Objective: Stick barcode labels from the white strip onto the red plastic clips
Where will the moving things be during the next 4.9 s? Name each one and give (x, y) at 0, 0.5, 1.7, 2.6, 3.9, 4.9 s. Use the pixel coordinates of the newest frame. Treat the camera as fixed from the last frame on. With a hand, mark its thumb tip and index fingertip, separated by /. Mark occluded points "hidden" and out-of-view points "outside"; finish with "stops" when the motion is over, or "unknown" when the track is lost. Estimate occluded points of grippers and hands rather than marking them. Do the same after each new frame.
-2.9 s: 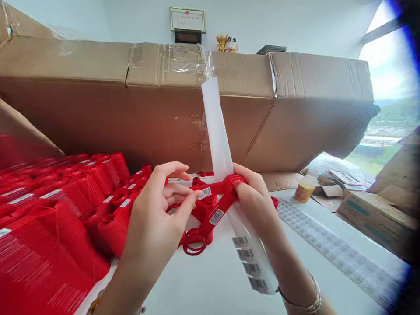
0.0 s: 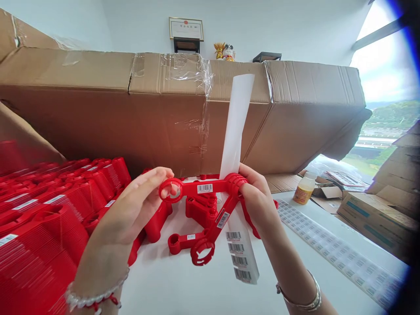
white label backing strip: (230, 179) (235, 178) (248, 162) (237, 181) (236, 182) (234, 178)
bunch of red plastic clips: (217, 204) (219, 202) (232, 190) (224, 210) (223, 212) (221, 207)
barcode label: (234, 235) (237, 231) (244, 221) (205, 226) (208, 224) (182, 173)
barcode label: (236, 248) (240, 243) hidden (212, 190) stops
barcode label: (240, 261) (243, 255) (240, 245) (253, 271) (250, 275) (245, 259)
barcode label: (243, 275) (246, 268) hidden (259, 286) (254, 290) (249, 272)
left hand: (164, 169)/(169, 177) (184, 180)/(175, 174) (238, 215)/(232, 229) (206, 186)/(207, 196) (212, 185)/(204, 201) (194, 185)/(168, 172)
right hand: (228, 182)/(224, 180) (234, 181)/(233, 181) (254, 177)/(258, 182) (241, 188)/(232, 186) (238, 190)/(244, 193) (234, 186)/(234, 185)

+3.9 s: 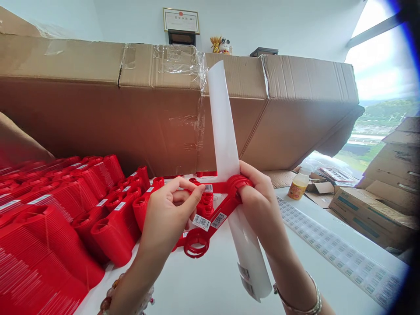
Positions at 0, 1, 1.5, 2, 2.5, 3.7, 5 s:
barcode label: (201, 222) (175, 170) (166, 175) (150, 147) (201, 192) (198, 187) hidden
barcode label: (244, 272) (239, 256) (248, 254) (246, 253) (247, 262) (230, 261) (248, 249)
barcode label: (248, 287) (243, 269) (253, 267) (250, 265) (252, 274) (233, 275) (252, 261)
left hand: (206, 182)/(198, 198) (188, 182)/(161, 169) (178, 186)/(158, 170) (166, 171)/(152, 155) (195, 194)/(194, 194) (204, 182)/(180, 171) (181, 175)/(175, 175)
right hand: (233, 187)/(239, 190) (229, 183)/(229, 182) (226, 181)/(217, 170) (230, 183)/(227, 181) (227, 186)/(215, 178) (224, 185)/(225, 187) (231, 180)/(224, 174)

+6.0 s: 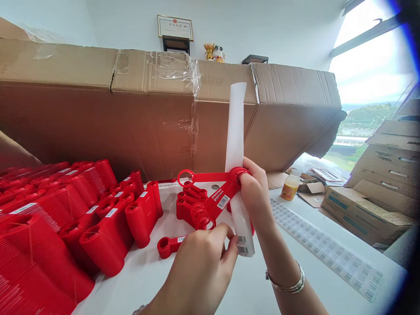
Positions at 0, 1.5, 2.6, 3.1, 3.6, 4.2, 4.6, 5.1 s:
white label backing strip: (235, 168) (221, 172) (220, 173) (216, 180) (220, 179) (224, 172) (226, 171) (213, 180)
bunch of red plastic clips: (219, 199) (209, 225) (207, 227) (204, 221) (206, 223) (217, 207) (213, 206) (206, 208)
barcode label: (241, 239) (196, 198) (196, 197) (196, 192) (193, 192) hidden hidden hidden
barcode label: (243, 250) (238, 285) (236, 292) (230, 293) (229, 291) (246, 256) (250, 256) (261, 268)
left hand: (229, 238)/(230, 256) (193, 194)/(192, 207) (194, 192)/(191, 206) (192, 187)/(171, 189) (197, 186)/(178, 182) (224, 221)/(211, 229) (218, 225)/(215, 221) (207, 208)/(206, 225)
right hand: (237, 178)/(243, 178) (225, 195)/(220, 192) (222, 194)/(220, 194) (218, 191)/(217, 193) (220, 191)/(217, 190) (226, 183)/(224, 181) (228, 180)/(227, 184) (214, 190)/(214, 195)

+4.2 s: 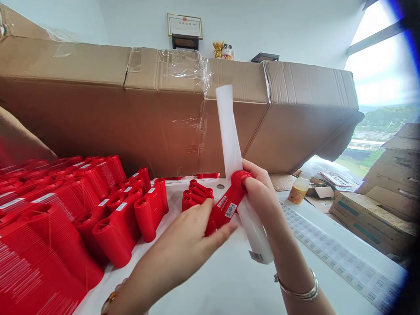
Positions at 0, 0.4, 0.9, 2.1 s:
white label backing strip: (234, 171) (236, 170) (224, 178) (289, 166)
bunch of red plastic clips: (226, 206) (222, 205) (216, 206) (193, 234)
barcode label: (256, 256) (260, 257) (275, 269) (294, 239)
left hand: (234, 220)/(219, 227) (228, 223)/(224, 220) (217, 205)/(215, 223) (199, 223)/(188, 227)
right hand: (235, 181)/(233, 180) (238, 179)/(237, 183) (225, 189)/(225, 193) (280, 152)/(288, 168)

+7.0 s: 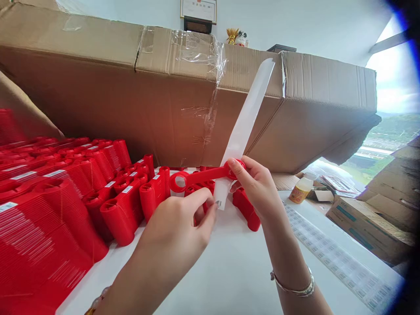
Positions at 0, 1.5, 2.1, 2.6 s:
white label backing strip: (241, 134) (253, 127) stops
single red plastic clip: (207, 175) (216, 175) stops
right hand: (227, 158)/(231, 176) (234, 155)/(239, 178) stops

